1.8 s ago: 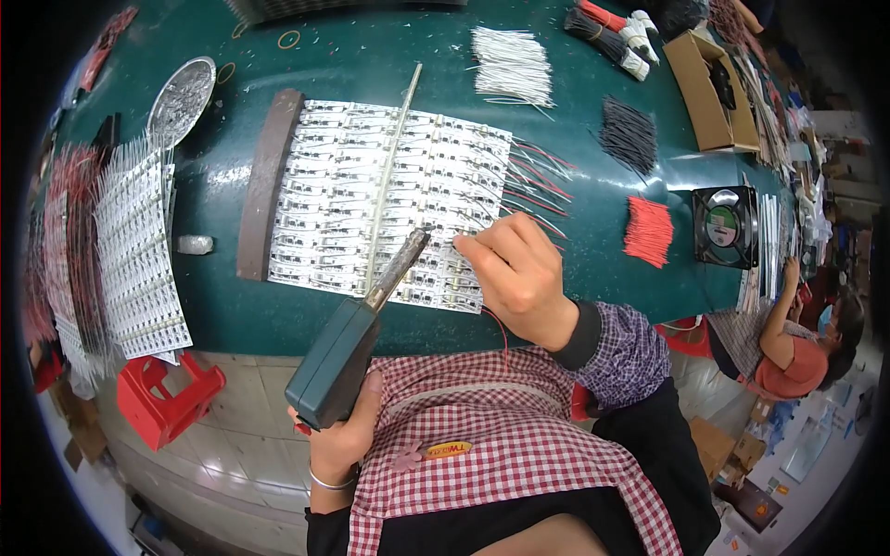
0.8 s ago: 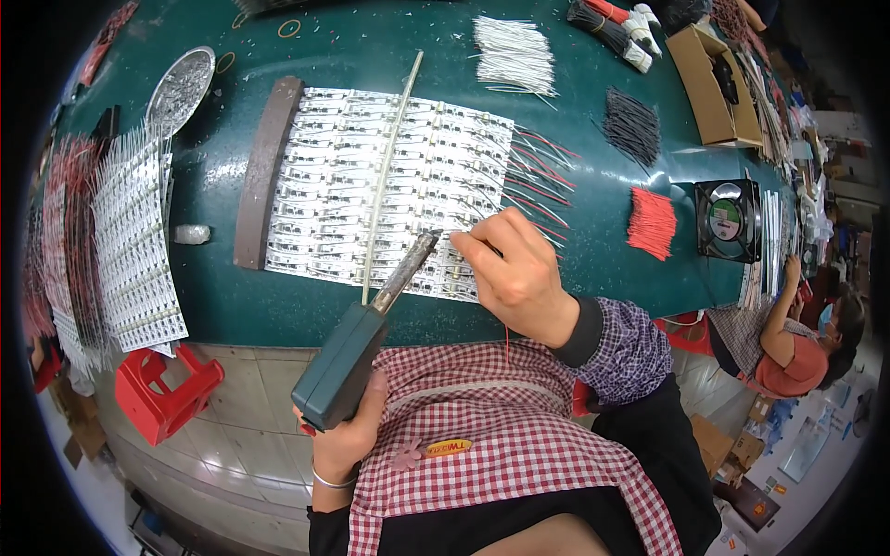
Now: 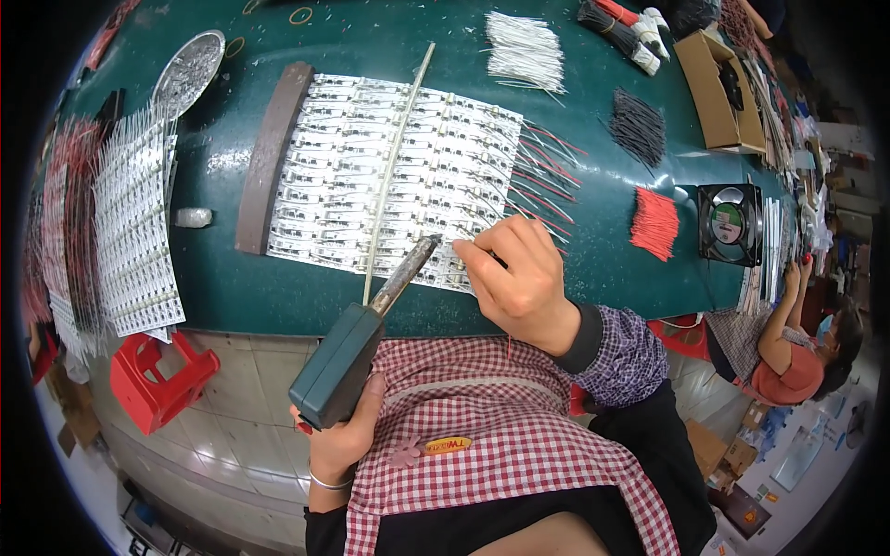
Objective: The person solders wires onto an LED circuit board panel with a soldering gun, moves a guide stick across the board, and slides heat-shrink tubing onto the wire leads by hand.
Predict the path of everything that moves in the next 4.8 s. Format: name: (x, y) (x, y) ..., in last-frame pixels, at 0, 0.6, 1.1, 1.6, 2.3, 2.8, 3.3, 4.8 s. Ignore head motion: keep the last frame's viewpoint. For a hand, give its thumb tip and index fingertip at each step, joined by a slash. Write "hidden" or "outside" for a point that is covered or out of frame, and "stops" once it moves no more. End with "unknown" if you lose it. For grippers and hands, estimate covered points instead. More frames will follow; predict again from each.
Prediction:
dark green soldering gun: (346, 353) (350, 354) (350, 353) (346, 355) (296, 351) (132, 132) (175, 255) (221, 320)
left hand: (376, 380)/(363, 363) (377, 383)/(364, 367) (373, 385)/(362, 362) (372, 384)/(360, 356) (337, 372)/(316, 343) (163, 142)/(156, 149) (225, 277)/(205, 248) (275, 340)/(246, 309)
right hand: (476, 258)/(463, 247) (476, 266)/(469, 248) (472, 260)/(462, 247) (474, 259)/(461, 248) (475, 264)/(467, 250) (477, 266)/(466, 252) (534, 218)/(537, 213) (630, 125)/(632, 122)

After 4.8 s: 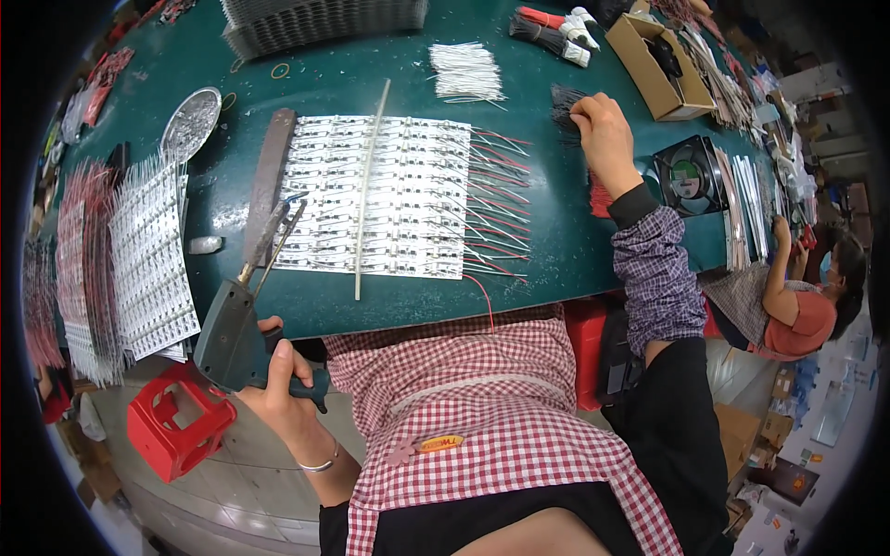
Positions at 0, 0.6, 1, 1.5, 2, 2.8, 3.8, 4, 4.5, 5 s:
dark green soldering gun: (232, 327) (292, 335) (291, 330) (285, 337) (325, 346) (354, 344) (350, 362) stops
thin black wires: (570, 111) (549, 126) (551, 135) (501, 157) (434, 247) (428, 242) (431, 253) stops
left hand: (281, 343)/(255, 318) (336, 359)/(302, 328) (337, 354)/(302, 320) (332, 360)/(299, 327) (362, 372)/(338, 343) (380, 369)/(367, 356) (380, 386)/(366, 371) stops
right hand: (575, 116)/(576, 113) (554, 134)/(553, 127) (559, 139)/(558, 134) (505, 161)/(507, 156) (450, 247)/(442, 242) (453, 257)/(434, 241) (455, 262)/(439, 252) (457, 267)/(440, 255) (456, 263)/(436, 251) (452, 268)/(442, 256)

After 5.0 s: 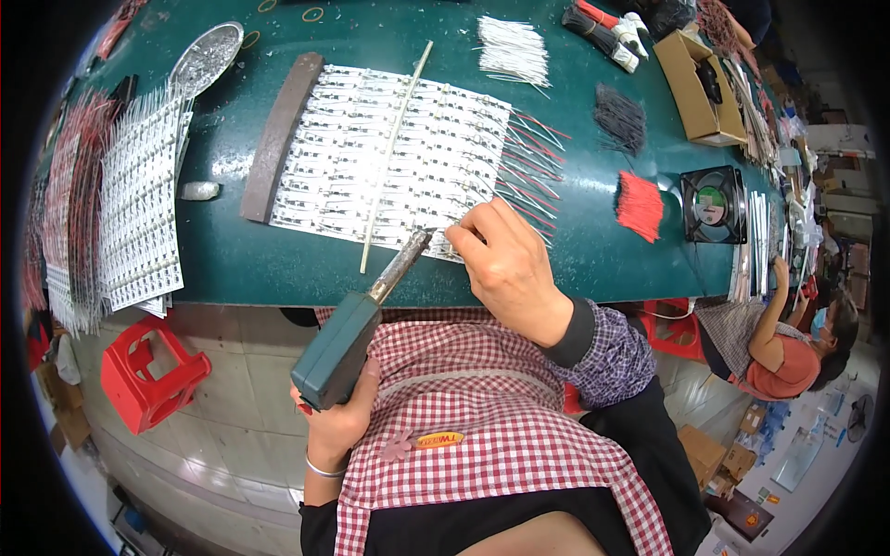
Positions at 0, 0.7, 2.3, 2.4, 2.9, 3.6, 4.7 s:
dark green soldering gun: (345, 339) (341, 344) (342, 281) (347, 285) (252, 295) (287, 300) (340, 263)
thin black wires: (446, 231) (445, 230) (424, 324) (424, 324) (436, 312) (424, 295) (427, 288)
left hand: (371, 365)/(360, 350) (365, 367)/(355, 348) (412, 330)/(371, 278) (420, 331)/(375, 277) (351, 303)/(296, 269) (373, 307)/(310, 277) (396, 311)/(377, 276)
right hand: (468, 252)/(460, 238) (469, 252)/(464, 243) (443, 318)/(437, 308) (437, 327)/(429, 318) (445, 321)/(431, 308) (454, 290)/(436, 270) (448, 292)/(436, 284)

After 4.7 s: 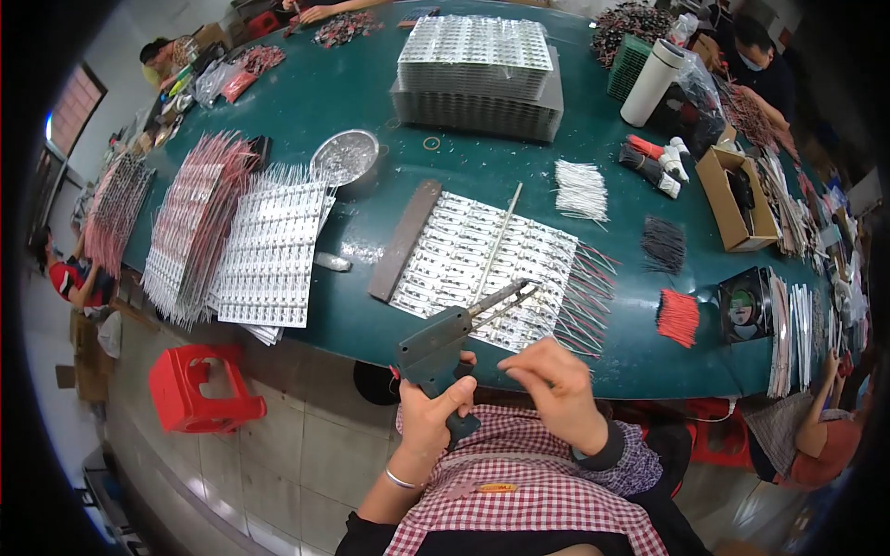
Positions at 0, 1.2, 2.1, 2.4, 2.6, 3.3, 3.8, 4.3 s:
dark green soldering gun: (439, 339) (429, 402) (427, 401) (422, 403) (420, 404) (425, 415) (406, 418) (388, 397)
thin black wires: (501, 367) (518, 334) (517, 332) (517, 332) (520, 333) (513, 345) (513, 344) hidden
left hand: (475, 380)/(464, 354) (447, 422)/(437, 407) (447, 422)/(440, 411) (443, 423)/(433, 408) (442, 425)/(432, 410) (441, 439)/(432, 422) (427, 438)/(420, 423) (421, 420)/(406, 396)
right hand: (516, 372)/(508, 364) (534, 346)/(526, 334) (536, 348)/(527, 336) (532, 344)/(525, 334) (535, 345)/(528, 335) (529, 354)/(522, 344) (525, 355)/(522, 347) (717, 260)/(770, 223)

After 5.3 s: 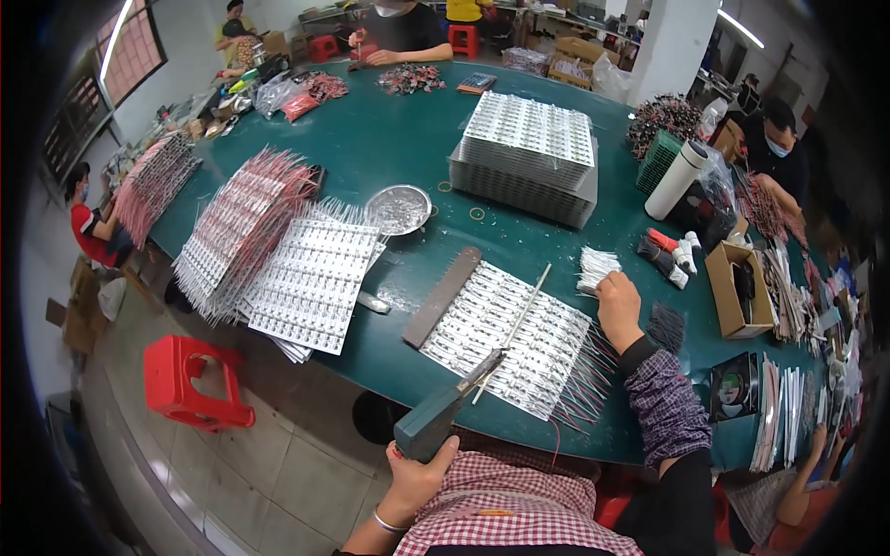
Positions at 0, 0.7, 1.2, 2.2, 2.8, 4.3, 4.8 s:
dark green soldering gun: (434, 414) (437, 399) (121, 267) (403, 334) (436, 324) (469, 332) (470, 333)
left hand: (456, 442)/(448, 432) (460, 428)/(454, 411) (161, 296)/(140, 262) (434, 375)/(417, 339) (463, 363)/(450, 335) (489, 373)/(482, 353) (489, 371)/(480, 350)
right hand: (599, 291)/(601, 293) (595, 290)/(596, 288) (601, 285)/(597, 285) (604, 315)/(602, 315) (595, 296)/(588, 291) (669, 381)/(667, 379) (668, 384)/(671, 378)

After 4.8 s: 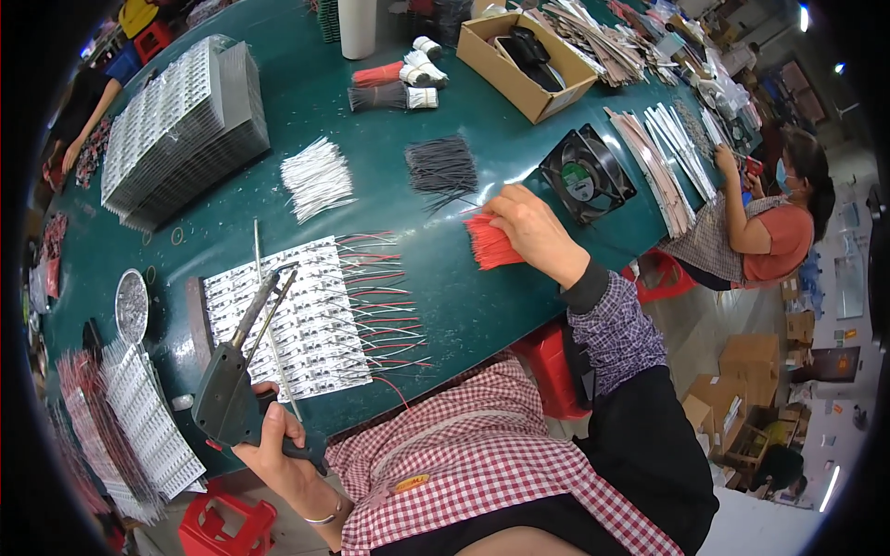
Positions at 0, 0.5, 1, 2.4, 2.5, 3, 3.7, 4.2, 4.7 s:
dark green soldering gun: (228, 388) (224, 385) (218, 381) (261, 359) (265, 358) (274, 350) (264, 364) (270, 369) (278, 366)
small bunch of red wires: (483, 215) (484, 209) (392, 232) (315, 261) (314, 261) (314, 260) (314, 260) (314, 273) (315, 272)
left hand: (271, 404)/(254, 386) (270, 401)/(254, 385) (262, 395)/(235, 375) (289, 377)/(262, 355) (293, 375)/(270, 357) (297, 366)/(282, 355) (292, 377)/(278, 369) (299, 383)/(285, 377) (302, 381)/(293, 378)
right hand: (495, 221)/(494, 213) (501, 212)/(495, 207) (420, 228)/(416, 226) (344, 264)/(319, 256) (343, 266)/(319, 254) (340, 267)/(319, 253) (340, 268)/(321, 255) (345, 277)/(316, 266) (342, 278)/(321, 266)

